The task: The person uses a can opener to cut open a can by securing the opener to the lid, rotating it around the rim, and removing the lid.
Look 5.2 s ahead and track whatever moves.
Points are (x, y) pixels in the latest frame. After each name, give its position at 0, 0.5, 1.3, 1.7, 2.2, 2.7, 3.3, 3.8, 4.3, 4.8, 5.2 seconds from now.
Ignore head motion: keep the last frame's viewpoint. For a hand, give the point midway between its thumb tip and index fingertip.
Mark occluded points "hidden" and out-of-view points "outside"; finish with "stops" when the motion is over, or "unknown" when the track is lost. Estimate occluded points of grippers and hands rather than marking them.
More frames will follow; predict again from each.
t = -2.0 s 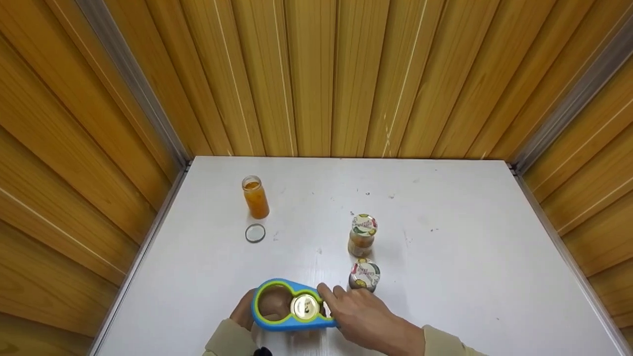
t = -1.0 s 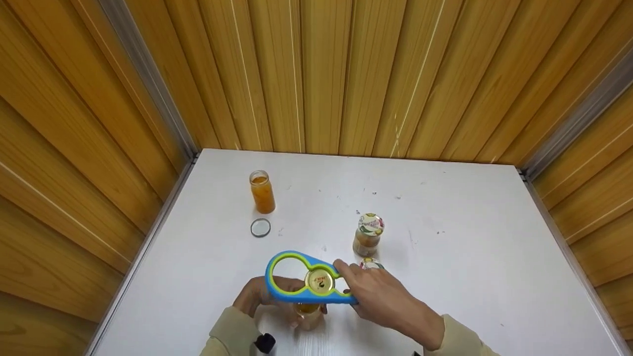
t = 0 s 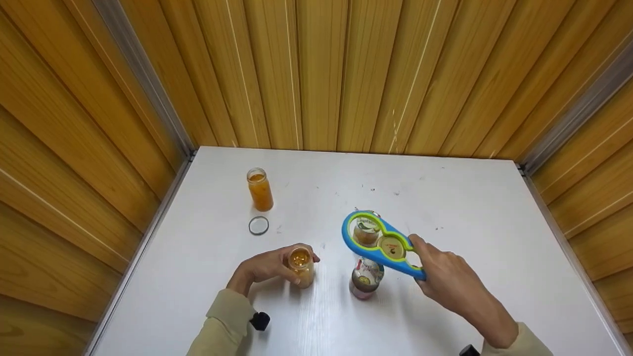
blue and green jar opener: (383, 244) (412, 244) (448, 240) (453, 239) (465, 242) (471, 245) (473, 246) (472, 246) (463, 245) (454, 248) (436, 255)
orange fruit jar with green label: (302, 267) (301, 239) (304, 212) (308, 200) (311, 184) (310, 180) (310, 181) stops
gold metal lid: (392, 247) (420, 246) (456, 244) (460, 243) (472, 246) (479, 249) (480, 250) (478, 250) (469, 250) (461, 252) (444, 260)
left hand: (313, 273) (314, 242) (313, 211) (317, 200) (317, 186) (316, 184) (315, 184) (303, 190) (306, 200) (326, 220) (364, 247)
right hand: (418, 260) (447, 262) (480, 266) (485, 266) (497, 270) (505, 273) (507, 274) (506, 275) (497, 274) (487, 275) (470, 280)

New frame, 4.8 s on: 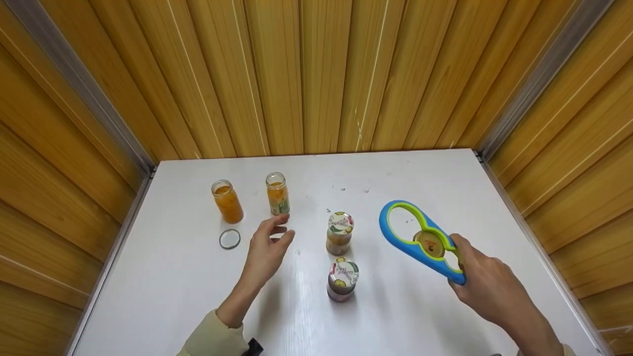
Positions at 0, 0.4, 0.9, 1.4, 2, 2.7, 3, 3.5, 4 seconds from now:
blue and green jar opener: (422, 240) (406, 249) (386, 269) (377, 281) (369, 288) (370, 281) (380, 269) (403, 251) (428, 238)
gold metal lid: (429, 244) (414, 253) (394, 273) (385, 284) (378, 290) (358, 284) (337, 282) (295, 256) (267, 240)
left hand: (296, 227) (336, 250) (368, 269) (380, 273) (388, 290) (370, 283) (348, 276) (301, 251) (270, 237)
right hand: (455, 263) (440, 270) (419, 286) (407, 296) (398, 298) (398, 289) (410, 280) (432, 264) (457, 255)

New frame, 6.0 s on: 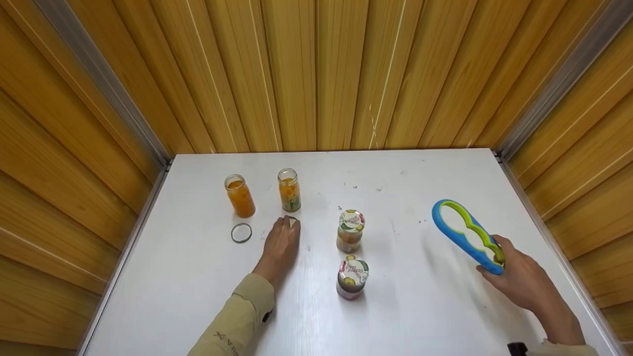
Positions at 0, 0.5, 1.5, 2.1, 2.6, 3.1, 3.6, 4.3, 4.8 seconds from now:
blue and green jar opener: (468, 235) (467, 238) (467, 237) (462, 239) (451, 241) (426, 246) (399, 257) (368, 271) (365, 276)
glass jar of dark brown puree: (351, 283) (351, 283) (351, 283) (351, 284) (351, 283) (354, 286) (359, 289) (364, 291) (368, 293)
white fruit-patterned lid: (353, 271) (353, 271) (353, 271) (353, 272) (353, 272) (357, 276) (363, 279) (368, 277) (373, 280)
left hand: (298, 230) (303, 227) (318, 241) (357, 275) (367, 279) (369, 285) (375, 288) (379, 286) (385, 286)
right hand: (491, 259) (491, 261) (491, 261) (484, 263) (473, 264) (450, 266) (422, 274) (396, 282) (395, 288)

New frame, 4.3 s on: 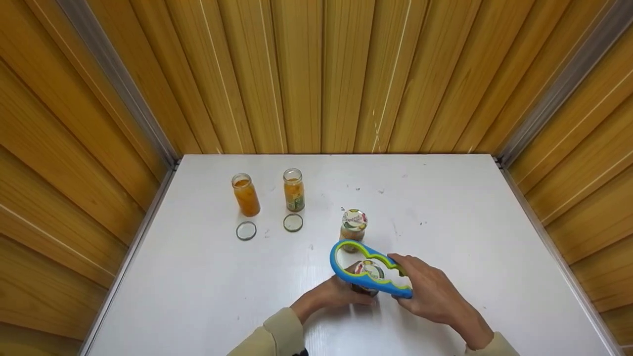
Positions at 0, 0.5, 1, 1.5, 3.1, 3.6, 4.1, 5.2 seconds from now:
blue and green jar opener: (370, 269) (367, 273) (367, 272) (365, 269) (353, 285) (351, 286) (369, 275) (405, 255)
glass jar of dark brown puree: (365, 287) (369, 289) hidden hidden (361, 299) (356, 297) (349, 296) (314, 257)
white fruit-patterned lid: (370, 273) (374, 275) (375, 275) (373, 273) (364, 288) (359, 287) (377, 278) (413, 258)
left hand: (380, 283) (386, 283) (388, 281) (380, 277) (376, 299) (372, 303) (363, 302) (328, 261)
right hand: (397, 280) (395, 285) (394, 288) (393, 290) (391, 297) (386, 286) (403, 283) (441, 269)

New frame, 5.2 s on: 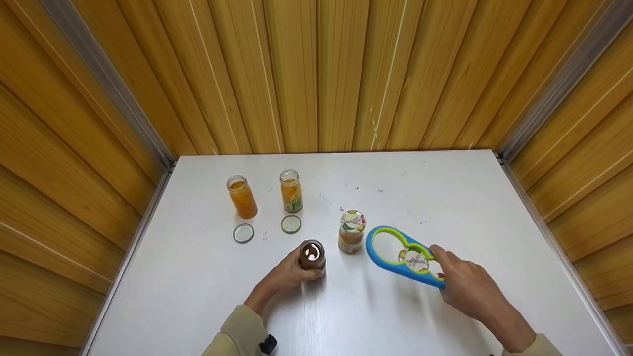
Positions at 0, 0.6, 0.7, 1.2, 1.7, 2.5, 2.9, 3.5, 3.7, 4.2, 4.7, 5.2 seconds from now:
blue and green jar opener: (405, 256) (427, 248) (430, 246) (440, 240) (442, 238) (448, 236) (450, 238) (451, 238) (448, 237) (430, 236) (419, 236) (408, 239)
glass jar of dark brown puree: (313, 259) (313, 237) (315, 232) (323, 209) (330, 196) (335, 187) stops
white fruit-patterned lid: (413, 259) (435, 252) (438, 250) (448, 244) (449, 241) (456, 241) (457, 241) (458, 242) (456, 241) (438, 240) (428, 240) (416, 243)
left hand: (327, 264) (324, 236) (325, 232) (334, 213) (341, 200) (344, 191) (343, 192) (337, 192) (333, 195) (328, 204) (336, 219) (349, 239)
right hand: (442, 271) (463, 265) (464, 264) (472, 259) (475, 257) (481, 257) (482, 258) (484, 258) (481, 257) (464, 254) (454, 253) (442, 254)

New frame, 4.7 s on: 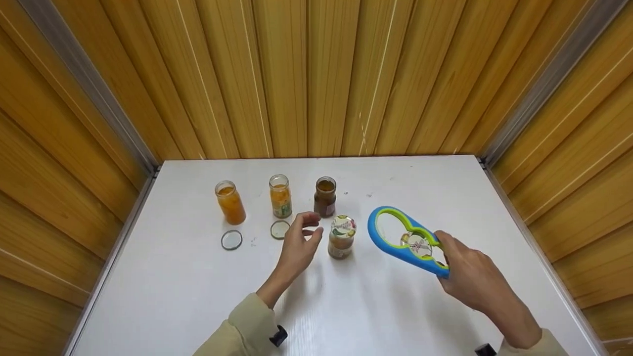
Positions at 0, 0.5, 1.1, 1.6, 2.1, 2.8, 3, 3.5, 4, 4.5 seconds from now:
blue and green jar opener: (408, 240) (398, 244) (378, 254) (364, 263) (357, 275) (354, 281) stops
white fruit-patterned lid: (417, 244) (406, 248) (386, 258) (374, 266) (366, 277) (364, 282) stops
left hand: (326, 225) (340, 244) (356, 252) (361, 256) (369, 271) (370, 278) (371, 280) (372, 284) (372, 287) (368, 288)
right hand: (442, 258) (431, 258) (411, 265) (397, 274) (385, 282) (381, 287) stops

